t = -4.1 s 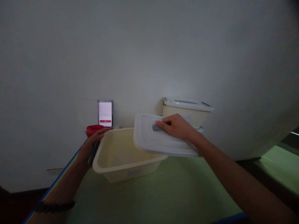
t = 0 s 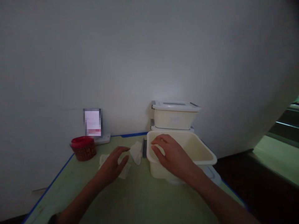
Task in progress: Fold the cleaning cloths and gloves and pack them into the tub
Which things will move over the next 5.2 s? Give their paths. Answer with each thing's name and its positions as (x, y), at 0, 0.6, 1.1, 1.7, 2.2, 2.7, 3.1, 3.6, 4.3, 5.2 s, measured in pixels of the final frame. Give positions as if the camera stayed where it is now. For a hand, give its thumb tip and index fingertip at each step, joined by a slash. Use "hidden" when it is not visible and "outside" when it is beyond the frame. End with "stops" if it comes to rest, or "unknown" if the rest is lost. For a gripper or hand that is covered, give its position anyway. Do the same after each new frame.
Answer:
white latex glove: (115, 166) (111, 164) (114, 164) (114, 163) (114, 160) (118, 171) (110, 169) (114, 169) (120, 168) (116, 167)
left hand: (128, 157)/(130, 151) (114, 171)/(119, 165) (115, 170)/(118, 166) (114, 164)/(114, 164) (108, 162)/(114, 154) (112, 161)/(106, 150) (108, 157)/(100, 145) (110, 162)/(108, 150) (111, 176)/(117, 163) (114, 173)/(118, 161)
right hand: (154, 147)/(151, 146) (134, 161)/(132, 162) (130, 169)/(129, 169) (124, 178)/(126, 160) (125, 177)/(122, 177) (129, 186)/(124, 181) (126, 185)/(126, 186) (131, 175)/(131, 160) (126, 201)/(128, 202) (115, 211)/(109, 201)

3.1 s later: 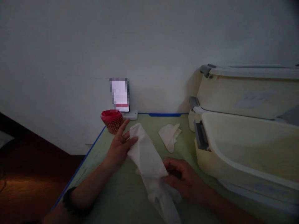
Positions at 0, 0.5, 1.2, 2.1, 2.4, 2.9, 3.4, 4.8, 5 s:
white latex glove: (152, 169) (154, 164) (155, 159) stops
left hand: (138, 137)/(128, 121) (139, 142)/(138, 128) (141, 156)/(146, 143) (143, 154)/(147, 141) (143, 151)/(144, 139) (140, 150)/(142, 147) (143, 160)/(148, 154) (142, 168)/(141, 169) (143, 167)/(142, 168)
right hand: (162, 176)/(160, 175) (166, 163)/(164, 145) (161, 192)/(162, 192) (150, 201)/(142, 186) (152, 195)/(140, 186) (154, 192)/(143, 189) (155, 192)/(141, 179) (155, 193)/(148, 182) (155, 190)/(145, 178)

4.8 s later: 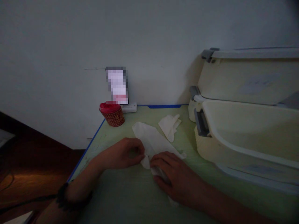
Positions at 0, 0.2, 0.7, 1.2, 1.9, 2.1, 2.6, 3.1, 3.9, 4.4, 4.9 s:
white latex glove: (156, 146) (156, 146) (156, 146) (157, 146) (157, 154) (156, 155) (160, 161) (160, 161) (161, 163) stops
left hand: (143, 156)/(142, 157) (144, 155)/(143, 156) (143, 162)/(144, 157) (144, 166)/(144, 151) (146, 148)/(146, 150) (147, 152)/(148, 152) (152, 156)/(153, 156) (151, 154)/(150, 155) (152, 158)/(152, 156) (151, 155)/(150, 156) (152, 155)/(153, 150)
right hand: (156, 178)/(150, 169) (156, 176)/(147, 165) (158, 176)/(145, 163) (158, 176)/(147, 165) (156, 174)/(155, 153) (157, 167)/(155, 148) (163, 155)/(158, 154) (160, 159)/(164, 153) (158, 157)/(156, 155) (161, 154)/(157, 155) (159, 154)/(159, 155)

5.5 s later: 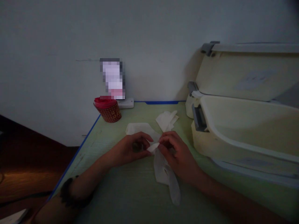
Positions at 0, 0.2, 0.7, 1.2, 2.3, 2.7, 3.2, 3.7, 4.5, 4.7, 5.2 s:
left hand: (150, 154)/(151, 144) (150, 153)/(150, 145) (151, 154)/(148, 151) (150, 154)/(150, 153) (151, 152)/(150, 152) (150, 148)/(149, 147) (151, 154)/(153, 152) (151, 156)/(147, 151) (151, 149)/(148, 150) (145, 138)/(145, 146) (143, 139)/(141, 131)
right hand: (160, 147)/(160, 147) (158, 149)/(157, 151) (156, 153)/(156, 153) (156, 151)/(155, 151) (157, 152)/(155, 153) (159, 149)/(158, 148) (156, 154)/(157, 154) (156, 156)/(157, 151) (156, 154)/(156, 149) (154, 163)/(154, 162) (161, 150)/(156, 146)

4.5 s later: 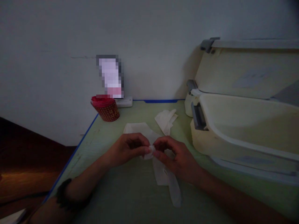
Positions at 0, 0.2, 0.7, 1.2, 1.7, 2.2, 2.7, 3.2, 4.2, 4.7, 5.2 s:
white latex glove: (156, 160) (154, 155) (154, 157) (151, 154) (147, 167) (154, 173) (155, 170) (158, 162) (138, 163) (152, 155) (151, 155)
left hand: (150, 148)/(147, 150) (144, 137)/(143, 145) (141, 138)/(140, 130) (134, 131)/(133, 122) (137, 128)/(134, 120) (149, 147)/(156, 138) (154, 151)/(156, 144) (141, 134)/(138, 136) (125, 119)/(125, 123) (135, 131)/(130, 116) (147, 150)/(146, 132)
right hand: (155, 154)/(154, 149) (153, 163)/(153, 162) (160, 149)/(154, 145) (161, 151)/(157, 137) (161, 172)/(154, 158) (154, 155)/(150, 142) (159, 147)/(154, 154) (169, 139)/(161, 142) (166, 182)/(145, 152) (167, 142)/(163, 126) (162, 149)/(156, 146)

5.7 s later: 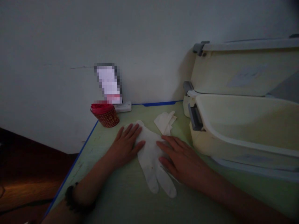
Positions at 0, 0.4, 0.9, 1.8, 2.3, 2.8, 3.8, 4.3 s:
white latex glove: (151, 156) (150, 152) (153, 152) (156, 147) (152, 163) (153, 167) (147, 167) (148, 166)
left hand: (142, 143)/(142, 129) (131, 129)/(130, 126) (126, 125)/(124, 119) (159, 176)/(166, 169) (149, 171)/(153, 173) (146, 145)/(146, 130) (141, 131)/(146, 124) (142, 126)/(143, 125)
right hand: (162, 157)/(157, 143) (164, 153)/(160, 141) (166, 159)/(163, 153) (172, 152)/(170, 150) (168, 172)/(166, 168) (166, 155)/(161, 151) (156, 156)/(150, 149) (158, 149)/(151, 142)

